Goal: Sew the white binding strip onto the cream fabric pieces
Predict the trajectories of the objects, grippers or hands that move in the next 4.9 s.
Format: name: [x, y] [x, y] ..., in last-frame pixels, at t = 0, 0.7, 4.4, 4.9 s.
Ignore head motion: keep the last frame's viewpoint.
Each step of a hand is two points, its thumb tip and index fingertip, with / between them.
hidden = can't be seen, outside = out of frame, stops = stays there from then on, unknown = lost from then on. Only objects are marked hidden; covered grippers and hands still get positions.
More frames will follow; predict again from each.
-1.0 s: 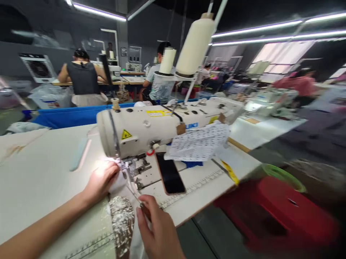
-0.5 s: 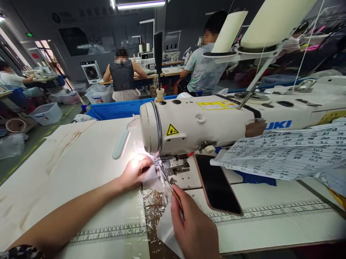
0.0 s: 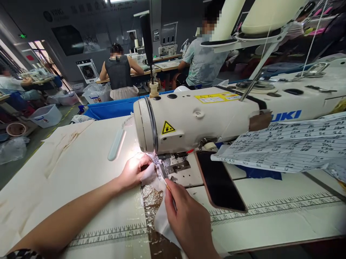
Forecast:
cream fabric piece: [162, 205] [157, 192] [173, 239] [170, 243]
wooden-handled awl: [170, 191] [167, 185] hidden hidden

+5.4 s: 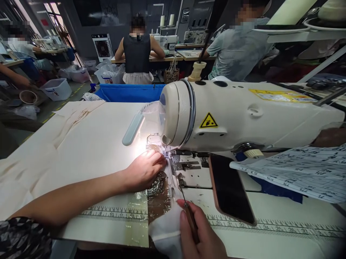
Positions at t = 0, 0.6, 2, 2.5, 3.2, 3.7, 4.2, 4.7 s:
cream fabric piece: [167, 227] [165, 219] [156, 213] [162, 192] [159, 186] stops
wooden-handled awl: [189, 214] [183, 199] hidden [181, 191] [174, 179] stops
white binding strip: [173, 183] [172, 171] [175, 186] stops
left hand: [161, 166]/[165, 166] [160, 166]/[166, 165] [164, 170]/[162, 169] [159, 160]/[162, 163] [163, 160]/[162, 162] stops
right hand: [182, 211]/[177, 202] [178, 197]/[174, 189] unknown

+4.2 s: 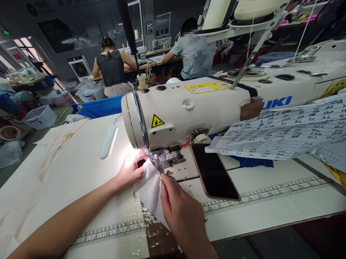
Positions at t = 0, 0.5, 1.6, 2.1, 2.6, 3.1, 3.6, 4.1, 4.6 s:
cream fabric piece: [150, 189] [149, 189] [151, 208] [160, 214] [159, 217] [161, 215] [160, 213] [160, 207] [157, 196]
wooden-handled awl: [160, 176] [161, 176] [170, 205] [172, 210] [175, 215] [172, 208] [173, 208] [172, 204] [164, 197]
left hand: [149, 163]/[148, 164] [149, 161]/[149, 165] [147, 170]/[153, 170] [150, 179]/[152, 178] [149, 182]/[154, 169] [154, 185]/[155, 171] [153, 189]/[156, 172] [153, 190]/[154, 175] [150, 185]/[150, 179]
right hand: [167, 184]/[161, 175] [167, 185]/[161, 175] [172, 205]/[167, 198] unknown

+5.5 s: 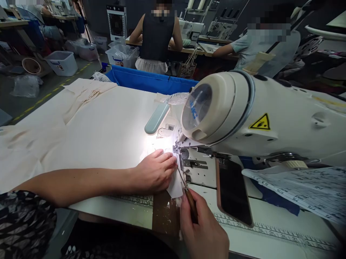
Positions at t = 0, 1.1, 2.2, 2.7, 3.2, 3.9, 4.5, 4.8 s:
cream fabric piece: [174, 181] [165, 145] [164, 141] [167, 135] [165, 132] hidden hidden hidden
wooden-handled awl: [189, 197] [205, 203] [175, 193] hidden hidden [133, 257] outside outside
white binding strip: [182, 173] [182, 173] [179, 168] [177, 165] [172, 189] [167, 219] [161, 222] [158, 224]
left hand: [172, 178]/[173, 171] [172, 178]/[171, 170] [170, 168]/[166, 168] [164, 159]/[166, 157] [164, 151]/[167, 147] [157, 156]/[161, 154] [115, 181]/[124, 171] [109, 178]/[118, 168]
right hand: [188, 196]/[188, 190] [196, 201]/[199, 196] [172, 185]/[171, 176] [172, 183]/[173, 170] unknown

